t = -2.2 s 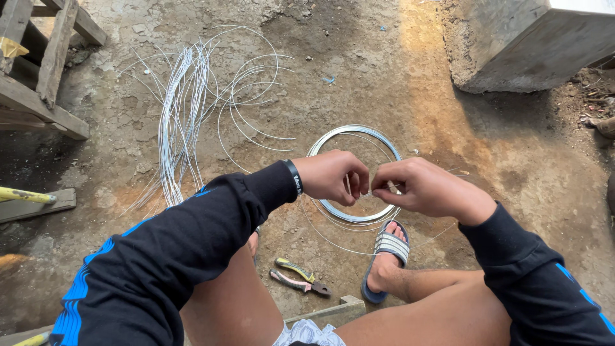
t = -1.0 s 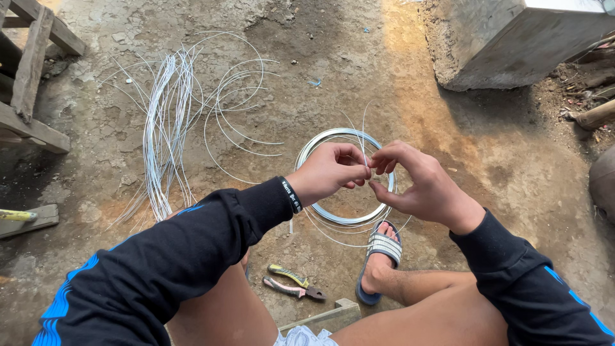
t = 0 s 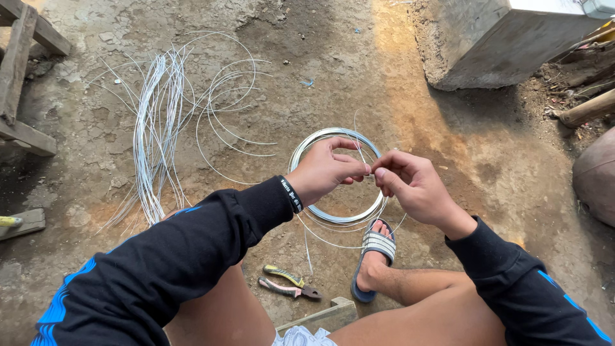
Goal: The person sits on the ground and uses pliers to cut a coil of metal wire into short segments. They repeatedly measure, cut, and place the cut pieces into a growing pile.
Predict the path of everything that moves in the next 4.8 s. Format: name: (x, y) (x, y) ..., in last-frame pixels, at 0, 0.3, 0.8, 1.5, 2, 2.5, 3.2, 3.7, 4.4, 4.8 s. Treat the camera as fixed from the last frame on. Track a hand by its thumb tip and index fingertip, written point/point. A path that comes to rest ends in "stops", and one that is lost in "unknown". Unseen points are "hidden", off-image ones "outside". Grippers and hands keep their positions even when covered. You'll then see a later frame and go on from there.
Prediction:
thin curved wire segment: (368, 173) (369, 174) (363, 174) (365, 178) (364, 179) (363, 178) (362, 173) (358, 172) (351, 169) (348, 167)
left hand: (364, 169)/(359, 149) (366, 171)/(360, 148) (361, 170)/(353, 148) (360, 177)/(350, 149) (362, 184)/(351, 151) (360, 185)/(356, 153) (361, 187)/(362, 162) (357, 179)/(355, 170) (354, 160)/(353, 165) (353, 155)/(353, 160)
right hand: (379, 174)/(370, 172) (378, 175)/(371, 182) (370, 179)/(364, 183) (371, 167)/(362, 172) (364, 163)/(353, 168) (365, 163)/(362, 167) (365, 165)/(364, 170) (360, 171)/(358, 175) (350, 176)/(353, 181) (348, 177)/(348, 180)

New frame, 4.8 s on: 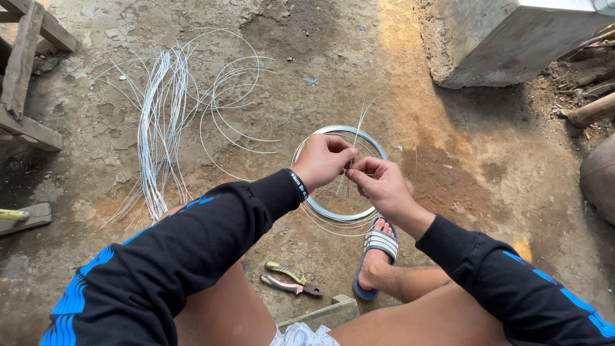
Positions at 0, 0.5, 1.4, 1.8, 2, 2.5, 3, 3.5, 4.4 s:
thin curved wire segment: (350, 163) (353, 161) (353, 196) (362, 194) (361, 191) (353, 162) (359, 174) (349, 146) (354, 166)
left hand: (355, 151)/(355, 156) (344, 170)/(341, 173) (328, 201)/(326, 200) (356, 190)/(348, 196) (362, 189)/(351, 200) (331, 157)/(323, 168) (358, 174)/(352, 180) (324, 139)/(318, 151) (346, 164)/(339, 169)
right hand: (350, 173)/(350, 176) (372, 163)/(374, 140) (389, 199)/(386, 208) (375, 197)/(377, 205) (365, 193)/(367, 202) (399, 176)/(394, 185) (365, 174)/(362, 184) (399, 168)/(391, 174) (364, 169)/(360, 179)

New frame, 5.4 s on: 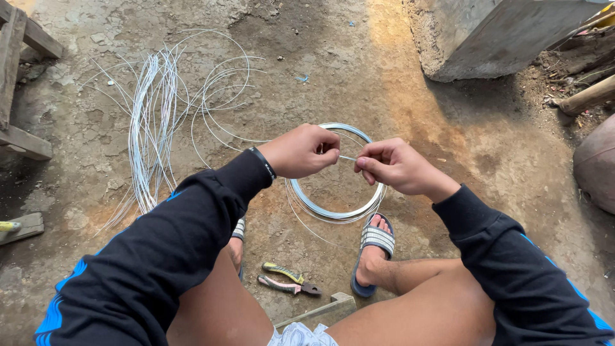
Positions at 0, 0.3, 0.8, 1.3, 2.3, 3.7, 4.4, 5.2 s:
thin curved wire segment: (346, 158) (344, 154) (336, 142) (345, 162) (345, 170) (344, 165) (341, 172) (345, 184)
left hand: (337, 156)/(329, 161) (332, 149)/(326, 153) (315, 134)/(309, 145) (341, 161)/(334, 165) (343, 170)/(339, 176) (337, 163)/(328, 164) (337, 169)/(328, 170) (344, 185)/(336, 192)
right hand: (359, 163)/(355, 173) (365, 161)/(354, 169) (383, 163)/(374, 172) (351, 166)/(346, 178) (350, 172)/(347, 182) (361, 162)/(351, 167) (351, 173)/(346, 178) (351, 187)/(349, 191)

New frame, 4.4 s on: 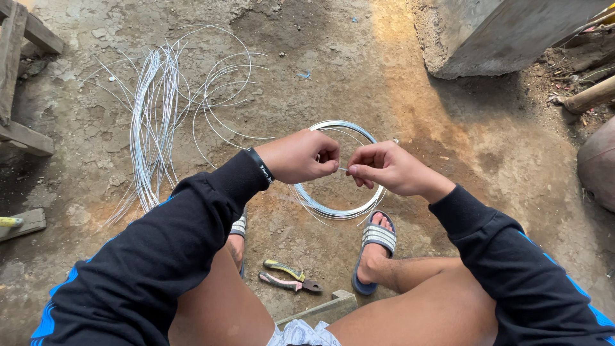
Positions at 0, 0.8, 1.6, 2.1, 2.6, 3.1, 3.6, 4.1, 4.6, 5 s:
pliers with yellow and pink handles: (295, 281) (295, 281) (284, 274) (295, 265) (307, 255) (305, 262) (311, 262) (313, 270) (351, 258) (370, 244)
thin curved wire segment: (342, 169) (346, 181) (348, 175) (344, 177) (346, 177) (344, 184) (343, 178) (344, 179) (344, 189) (349, 191)
left hand: (338, 167)/(329, 168) (345, 183)/(337, 189) (345, 175)/(339, 181) (341, 176)/(335, 182) (342, 177)/(334, 184) (339, 182)/(331, 189) (338, 178)/(330, 186) (340, 177)/(335, 185) (342, 188)/(339, 194) (345, 188)/(342, 195)
right hand: (352, 170)/(347, 176) (352, 185)/(350, 189) (296, 295)/(291, 279) (275, 281)/(269, 255) (318, 273)/(314, 246) (322, 274)/(315, 254) (305, 272)/(314, 258) (322, 288)/(313, 279) (367, 284)/(350, 256) (368, 275)/(357, 248)

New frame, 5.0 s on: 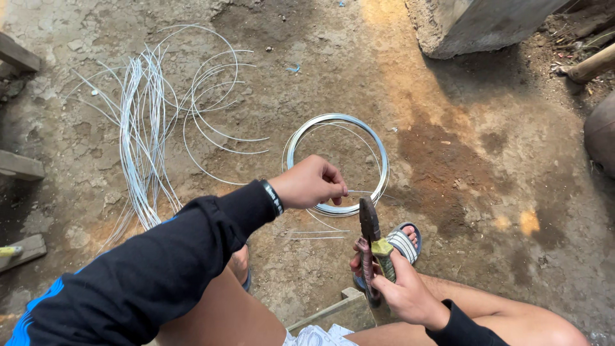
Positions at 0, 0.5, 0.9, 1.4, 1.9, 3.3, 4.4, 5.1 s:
pliers with yellow and pink handles: (373, 246) (378, 238) (380, 234) (378, 235) (379, 235) (381, 236) (393, 225) (386, 225)
thin curved wire segment: (348, 192) (357, 194) (362, 204) (361, 207) (361, 208) (366, 210) (343, 199) (324, 199)
left hand: (344, 189)/(341, 197) (355, 192)/(355, 198) (362, 201)/(359, 206) (362, 203)/(359, 207) (361, 203)/(360, 207) (365, 206)/(362, 211) (343, 215)/(333, 214) (322, 217)/(310, 216)
right hand: (373, 277)/(360, 250) (375, 272)/(363, 239) (377, 264)/(366, 239) (376, 264)/(363, 235) (375, 264)/(363, 235) (363, 248)/(364, 247) (376, 238)/(377, 245) (371, 243)/(375, 249)

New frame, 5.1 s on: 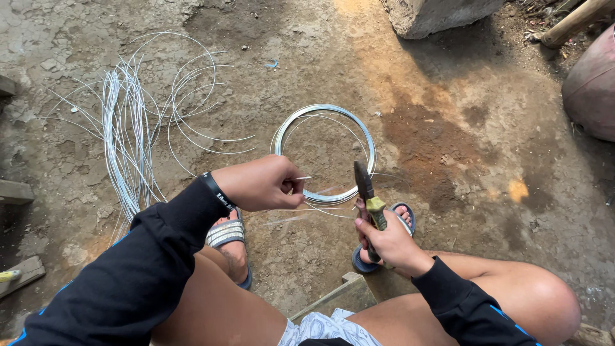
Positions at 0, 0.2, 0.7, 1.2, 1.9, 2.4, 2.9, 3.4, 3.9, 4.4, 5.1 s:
pliers with yellow and pink handles: (370, 204) (378, 201) (376, 200) (354, 209) (324, 244) (299, 267) (294, 250) stops
thin curved wire segment: (302, 184) (276, 149) (161, 28) (232, 89) (336, 184) (335, 185) (330, 172) (330, 127) (311, 138) (298, 147) (299, 154)
thin curved wire segment: (300, 207) (276, 160) (171, 36) (162, 113) stops
left hand: (301, 201)/(290, 202) (275, 167)/(268, 167) (156, 26)/(147, 33) (234, 100)/(226, 103) (331, 199)/(330, 194) (331, 197)/(325, 194) (333, 180)/(329, 177) (325, 118)/(331, 127) (314, 130)/(315, 130) (305, 131)/(309, 125) (307, 136)/(312, 129)
right hand: (358, 223)/(363, 229) (362, 218)/(362, 216) (361, 215)/(365, 223) (343, 227)/(342, 224) (325, 268)/(323, 260) (312, 292)/(313, 259) (346, 203)/(338, 195) (336, 170)/(333, 165) (302, 168)/(299, 162) (285, 169)/(284, 162) (290, 169)/(286, 167)

